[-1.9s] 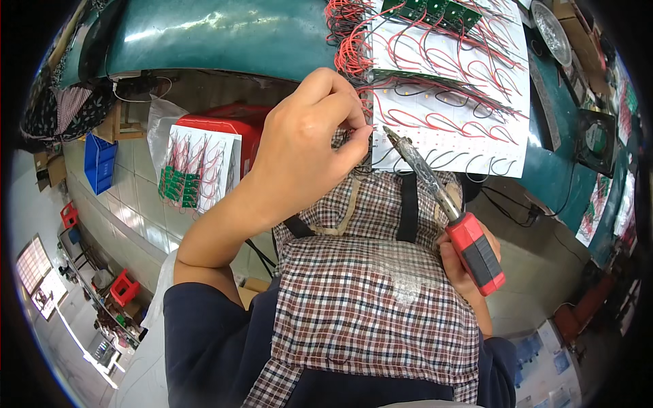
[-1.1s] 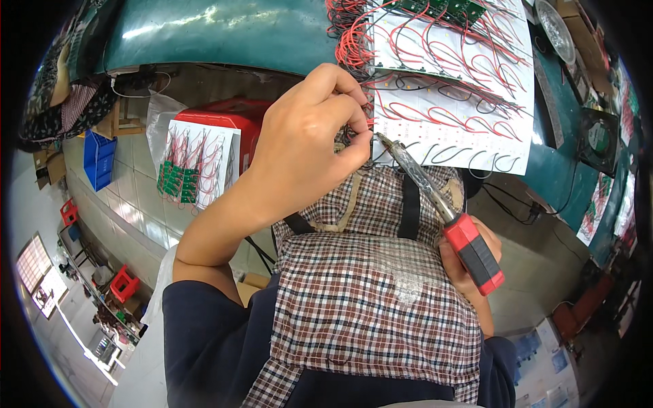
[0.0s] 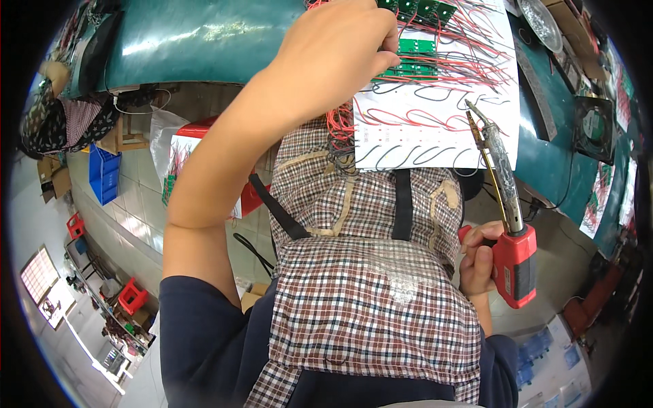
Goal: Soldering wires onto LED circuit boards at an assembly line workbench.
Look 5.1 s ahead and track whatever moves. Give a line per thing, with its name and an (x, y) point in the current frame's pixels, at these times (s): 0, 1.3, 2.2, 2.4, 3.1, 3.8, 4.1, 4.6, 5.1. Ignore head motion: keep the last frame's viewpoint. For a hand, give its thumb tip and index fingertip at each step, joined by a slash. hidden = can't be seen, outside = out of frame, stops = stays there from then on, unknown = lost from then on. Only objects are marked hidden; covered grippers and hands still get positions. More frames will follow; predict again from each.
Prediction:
red soldering gun: (514, 247) (514, 248) (471, 244) (470, 243) (472, 246) (473, 240) (470, 237) (488, 244) (507, 246)
green circuit board strip with wires: (406, 59) (400, 50) (392, 71) (392, 71) (392, 71) (392, 71) (392, 71) (392, 71) (403, 54)
left hand: (392, 47)/(385, 30) (401, 101)/(402, 88) (384, 139)/(374, 139) (383, 137)/(374, 138) (384, 138)/(376, 139) (382, 132)/(374, 133) (379, 130)/(373, 132) (377, 132)/(372, 132) (405, 40)/(407, 27)
right hand: (479, 251)/(486, 227) (479, 252)/(486, 229) (444, 250)/(457, 241) (445, 249)/(457, 242) (448, 249)/(455, 242) (449, 244)/(455, 236) (446, 244)/(454, 234) (451, 246)/(461, 240) (468, 247)/(475, 239)

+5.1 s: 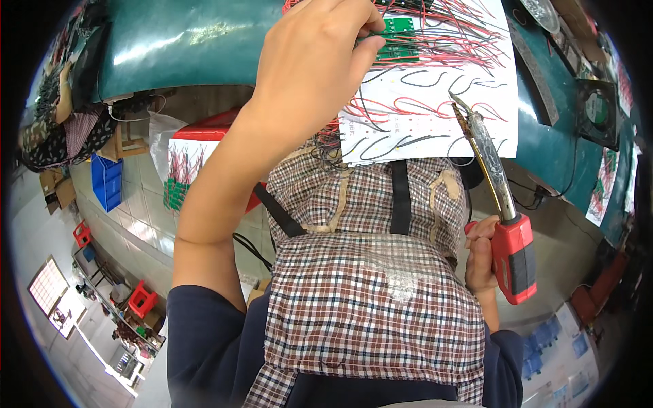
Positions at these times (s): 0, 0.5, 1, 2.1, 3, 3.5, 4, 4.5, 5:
red soldering gun: (512, 238) (516, 235) (516, 234) (488, 238) (492, 236) (487, 241) (485, 242) (508, 246) (518, 246)
green circuit board strip with wires: (390, 39) (399, 41) (402, 46) (360, 39) stops
left hand: (391, 24)/(392, 9) (384, 32)/(373, 25) (388, 28)/(389, 19) (408, 117)/(397, 116) (405, 119)/(397, 118) (405, 124)/(400, 121) unknown
right hand: (472, 239)/(478, 231) (473, 237)/(481, 229) (476, 238)/(481, 231) (457, 243)/(470, 232) (457, 241)/(468, 236) (456, 246)/(468, 237) (455, 246)/(466, 240) (472, 245)/(475, 239) (483, 247)/(489, 233)

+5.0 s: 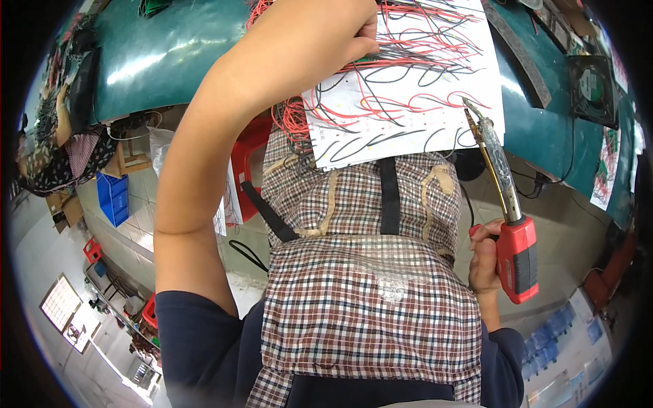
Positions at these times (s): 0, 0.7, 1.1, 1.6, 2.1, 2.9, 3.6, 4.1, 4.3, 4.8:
red soldering gun: (516, 239) (524, 241) (504, 235) (493, 226) (508, 236) (492, 235) (511, 240) (522, 242) (533, 241) (515, 236)
left hand: (363, 40)/(354, 26) (423, 84)/(431, 72) (422, 113)/(410, 108) (421, 114)/(409, 110) (419, 113)/(411, 109) (414, 120)/(415, 118) (414, 105)/(416, 103) (389, 41)/(400, 29) (412, 38)/(414, 29) (448, 111)/(439, 103)
right hand: (479, 242)/(485, 226) (492, 245)/(496, 225) (467, 240)/(472, 234) (456, 238)/(465, 230) (469, 239)/(473, 233) (459, 241)/(468, 236) (472, 243)/(477, 235) (488, 242)/(490, 229) (501, 239)/(504, 227) (481, 237)/(484, 230)

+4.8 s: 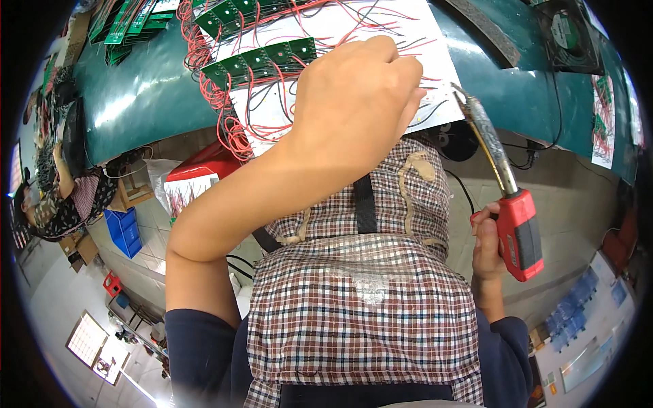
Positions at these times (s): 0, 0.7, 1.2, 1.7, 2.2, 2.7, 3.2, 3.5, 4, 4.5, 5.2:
red soldering gun: (517, 213) (498, 201) (512, 207) (511, 212) (503, 209) (533, 214) (527, 131) (519, 131) (534, 123) (547, 167) (567, 198)
white LED panel with wires: (332, 43) (332, 43) (332, 43) (332, 43) (332, 43) (332, 43) (332, 43) (344, 41) (352, 38) (353, 27) (186, 163)
green circuit board strip with wires: (259, 61) (259, 61) (259, 61) (259, 61) (259, 61) (259, 61) (259, 61) (259, 61) (299, 55) (289, 56) (174, 230)
left hand: (417, 93)/(404, 86) (410, 90)/(400, 84) (412, 91)/(402, 85) (416, 101)/(411, 95) (414, 101)/(410, 97) (417, 103)/(413, 99) outside outside outside outside (88, 103)/(101, 123)
right hand: (482, 219)/(484, 211) (461, 216)/(468, 208) (473, 216)/(477, 211) (475, 221)/(480, 213) (467, 222)/(475, 214) (494, 219)/(495, 207) (459, 133)/(497, 128) (451, 129)/(494, 125) (462, 116)/(504, 116) (466, 127)/(508, 127) (521, 138)/(544, 144)

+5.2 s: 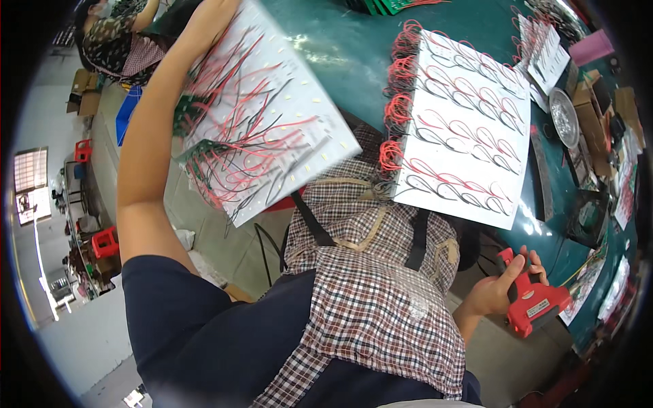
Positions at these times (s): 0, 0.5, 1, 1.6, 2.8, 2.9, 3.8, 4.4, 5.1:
red soldering gun: (538, 300) (548, 298) (547, 289) (547, 282) (563, 239) (563, 238) (559, 232) stops
white LED panel with wires: (260, 112) (226, 170) (233, 155) (238, 155) (239, 149) (237, 152) (264, 176) (268, 183) outside
stack of wired LED panels: (337, 144) (337, 144) (337, 144) (240, 170) (252, 165) (248, 169) (248, 187) (257, 193) (553, 72)
left hand: outside/(237, 14) (205, 100)/(200, 108) (246, 138)/(231, 132) (216, 172)/(189, 181) (244, 188)/(254, 193) (245, 189)/(255, 195) (272, 224)/(272, 219) (272, 231)/(271, 222) (288, 125)/(300, 67)
right hand: (521, 257)/(534, 268) (527, 251)/(541, 261) (522, 250)/(540, 255) (520, 245)/(534, 250) (572, 238)/(563, 229) (570, 239)/(559, 233) (292, 179)/(316, 150) (296, 199)/(294, 191) (508, 230)/(523, 173)

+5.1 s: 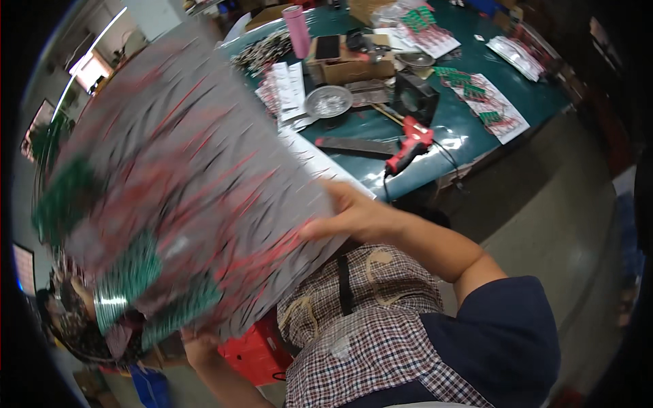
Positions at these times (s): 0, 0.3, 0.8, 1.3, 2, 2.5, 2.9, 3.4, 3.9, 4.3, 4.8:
white LED panel with wires: (184, 189) (413, 92) (484, 85) (491, 90) (483, 85) (487, 85) (483, 91) (483, 86) (490, 74) (491, 101) (489, 97)
stack of wired LED panels: (189, 194) (431, 89) (486, 89) (488, 96) (469, 96) stops
left hand: (215, 314)/(191, 282) (372, 131)/(338, 87) (358, 183)/(355, 132) (280, 219)/(277, 194) (270, 242)/(272, 221) (260, 246)/(263, 232) (258, 246)/(261, 233) (254, 250)/(258, 235) (254, 253)/(257, 240) (253, 253)/(257, 241) (248, 266)/(251, 251)
right hand: (304, 234)/(284, 201) (492, 119)/(476, 93) (518, 113)/(512, 107) (519, 112)/(521, 104) (475, 99)/(477, 101) (501, 103)/(504, 96) (481, 126)/(485, 126) (490, 114)/(497, 102) (511, 100)/(510, 94) (493, 141)/(496, 120) (492, 142)/(492, 118)

